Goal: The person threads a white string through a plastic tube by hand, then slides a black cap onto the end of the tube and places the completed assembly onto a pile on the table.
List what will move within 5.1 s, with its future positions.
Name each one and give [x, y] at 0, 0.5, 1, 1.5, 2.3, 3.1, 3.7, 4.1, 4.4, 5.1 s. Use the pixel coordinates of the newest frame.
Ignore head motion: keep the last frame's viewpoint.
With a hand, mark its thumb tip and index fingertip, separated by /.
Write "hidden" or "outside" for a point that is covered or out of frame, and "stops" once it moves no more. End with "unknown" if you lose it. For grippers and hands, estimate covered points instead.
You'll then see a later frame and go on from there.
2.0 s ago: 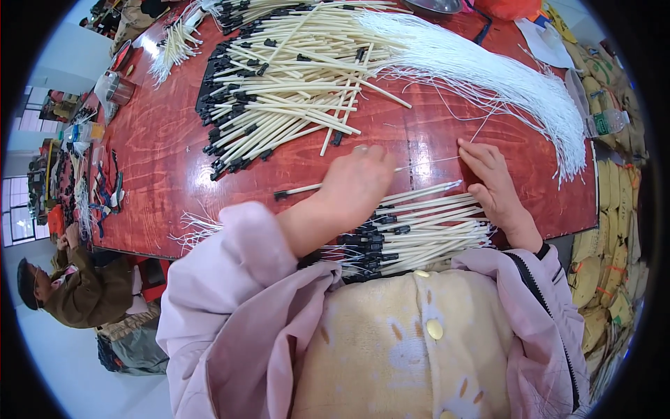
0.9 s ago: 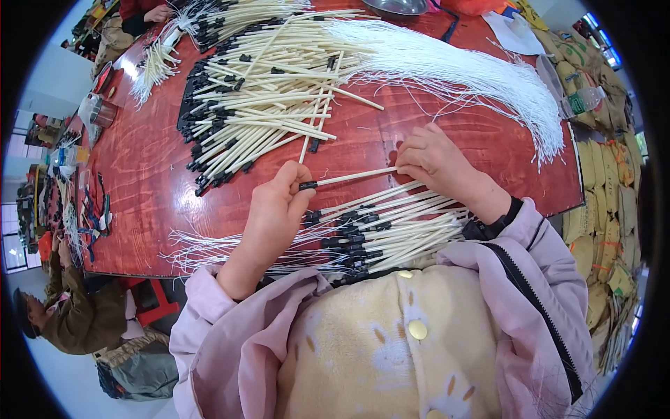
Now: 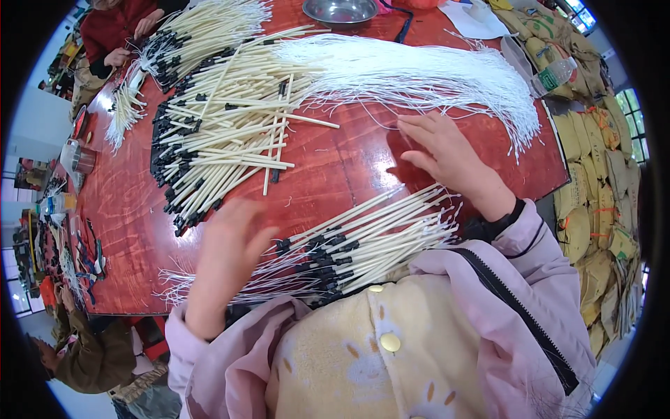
cream tube with black cap: hidden hidden hidden hidden hidden hidden [209, 155] [195, 185] [200, 249] [214, 253]
white string: [396, 128] [404, 123] [396, 136] [396, 137] [384, 136] [365, 158] [361, 159] [363, 159] [358, 158] [357, 160]
left hand: [271, 230]/[263, 212] [379, 135]/[380, 127] [379, 146]/[379, 137] [377, 145]/[376, 135] [314, 123]/[309, 127] [257, 168]/[250, 162] [230, 151]/[233, 143] [238, 177]/[241, 163] [231, 223]/[232, 213] [245, 227]/[246, 220]
right hand: [407, 160]/[404, 126] [406, 171]/[406, 146] [420, 156]/[407, 150] [416, 165]/[406, 153] [413, 162]/[403, 138] [416, 163]/[405, 142] [414, 159]/[404, 143] stops

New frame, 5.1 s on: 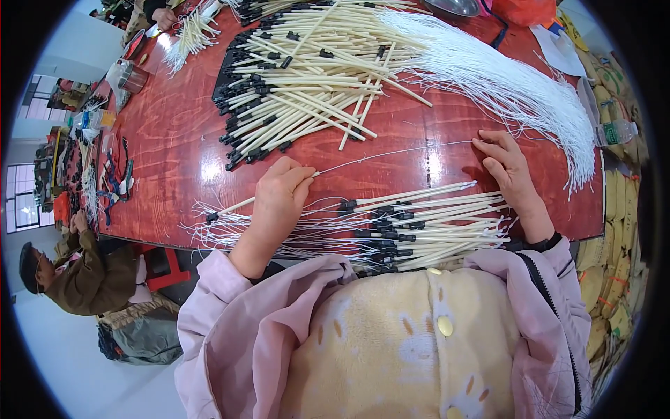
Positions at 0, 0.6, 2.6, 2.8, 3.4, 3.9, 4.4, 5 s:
cream tube with black cap: [262, 197] [354, 168] hidden hidden [409, 193] stops
white string: hidden hidden [488, 157] [502, 158] [500, 105] [457, 153] [454, 150] [446, 151]
left hand: [309, 178]/[311, 171] [412, 185]/[418, 178] [459, 173]/[467, 159] [481, 162]/[488, 155] [459, 89]/[451, 90] [347, 165]/[341, 176] [334, 149]/[325, 147] [322, 121]/[331, 111]
right hand: [485, 162]/[478, 142] [441, 196]/[430, 154] [490, 194]/[493, 169] [492, 197]/[494, 173] [505, 137]/[509, 112] [492, 181]/[489, 147] [497, 179]/[490, 148] [494, 177]/[483, 149]

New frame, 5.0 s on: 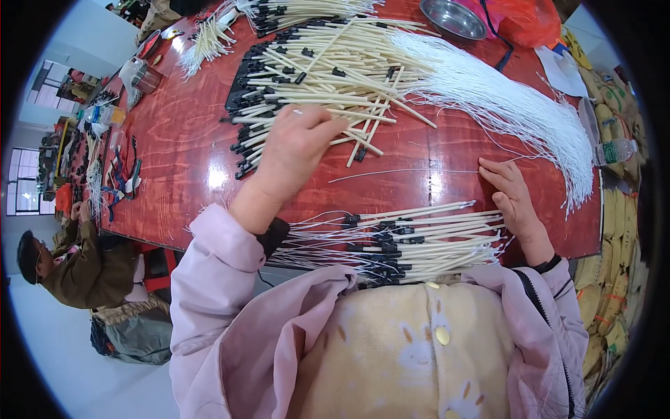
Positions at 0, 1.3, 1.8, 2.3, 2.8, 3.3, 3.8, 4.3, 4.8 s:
cream tube with black cap: [285, 120] [293, 202] [379, 181] [377, 186] [353, 188] [349, 186] [350, 186] [386, 180] [388, 179]
white string: [448, 171] [443, 168] [440, 171] [450, 181] [485, 171] [445, 154] [442, 171] stops
left hand: [332, 138]/[341, 128] [323, 192]/[326, 188] [404, 191]/[408, 182] [427, 184]/[432, 173] [404, 186]/[407, 180] [403, 188]/[405, 178] [392, 181]/[395, 173] [426, 177]/[430, 168] [422, 178]/[428, 165]
right hand: [492, 196]/[484, 169] [487, 198]/[480, 171] [467, 202]/[460, 164] [469, 210]/[465, 176] [505, 195]/[508, 160] [452, 198]/[449, 150] [454, 214]/[452, 167] [451, 220]/[447, 165] [456, 217]/[456, 166]

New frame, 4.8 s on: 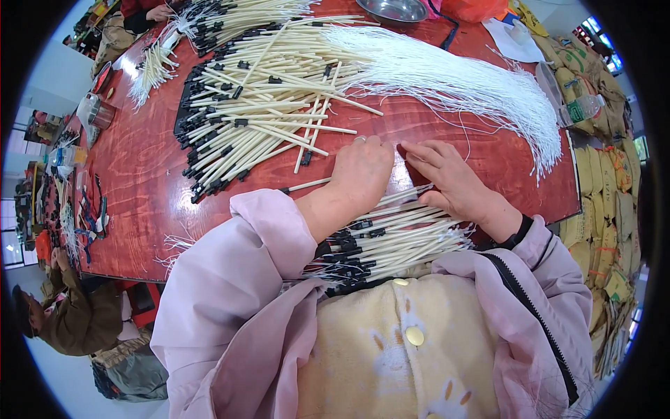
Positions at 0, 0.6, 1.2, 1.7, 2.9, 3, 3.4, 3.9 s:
cream tube with black cap: [340, 178] [343, 175] [343, 176] [350, 174] [349, 177] [350, 177] [356, 175] [366, 205]
white string: [399, 157] [397, 165] [402, 164] [407, 163] [409, 168] stops
left hand: [376, 171]/[380, 157] [302, 142]/[297, 134] [322, 193]/[319, 182] [329, 189]/[332, 183] [315, 192]/[314, 180] [318, 190]/[317, 182] [315, 187]/[318, 186] [334, 194]/[334, 168]
right hand: [416, 205]/[410, 153] [423, 178]/[416, 133] [423, 200]/[413, 158] [422, 216]/[421, 160] [432, 203]/[424, 165] [432, 206]/[426, 166] [429, 218]/[428, 167] [419, 206]/[414, 151]

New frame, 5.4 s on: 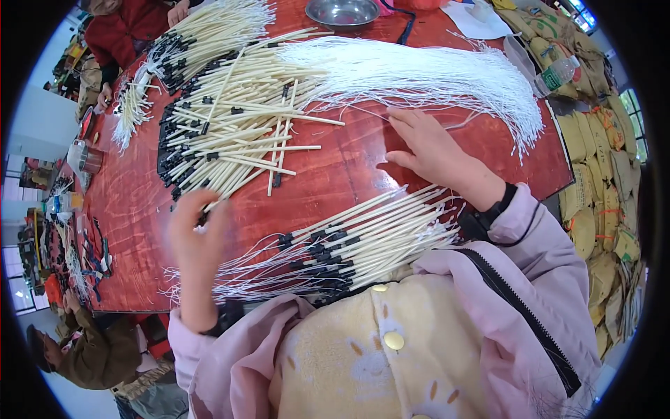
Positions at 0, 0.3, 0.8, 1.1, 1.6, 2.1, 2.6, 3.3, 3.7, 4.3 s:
cream tube with black cap: hidden hidden hidden hidden hidden [220, 156] [193, 240] [210, 261] [210, 254] [313, 219]
white string: [396, 123] [388, 138] [397, 157] [376, 166] [373, 173] [370, 173] [365, 174] [364, 176] [365, 174] [370, 187]
left hand: [222, 204]/[215, 198] [356, 155]/[355, 143] [335, 157]/[332, 158] [278, 202]/[270, 205] [275, 191]/[262, 180] [271, 136]/[273, 126] [228, 214]/[228, 206] [241, 236]/[242, 231] [246, 227]/[246, 223] [348, 212]/[351, 206]
right hand: [391, 152]/[391, 120] [393, 176]/[395, 138] [412, 197]/[404, 150] [417, 199]/[406, 150] [424, 194]/[408, 151] [423, 187]/[406, 151] [422, 185]/[407, 148] [420, 186]/[406, 149] [419, 187]/[406, 149] [384, 220]/[362, 164]

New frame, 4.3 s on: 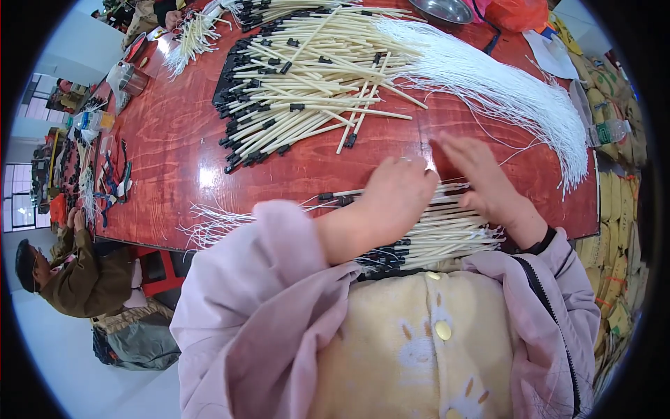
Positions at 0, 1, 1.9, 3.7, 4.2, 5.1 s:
cream tube with black cap: [379, 190] [386, 176] [403, 173] [397, 165] [399, 169] [368, 170]
white string: [445, 176] [467, 169] [457, 157] [462, 158] [471, 161] [454, 158]
left hand: [415, 194]/[420, 189] [355, 183]/[352, 178] [374, 176]/[372, 173] [361, 173]/[364, 166] [444, 166]/[447, 158] [414, 164]/[414, 152]
right hand: [451, 210]/[441, 153] [488, 197]/[484, 159] [481, 196]/[479, 140] [474, 194]/[467, 153] [482, 204]/[481, 167] [478, 210]/[468, 157]

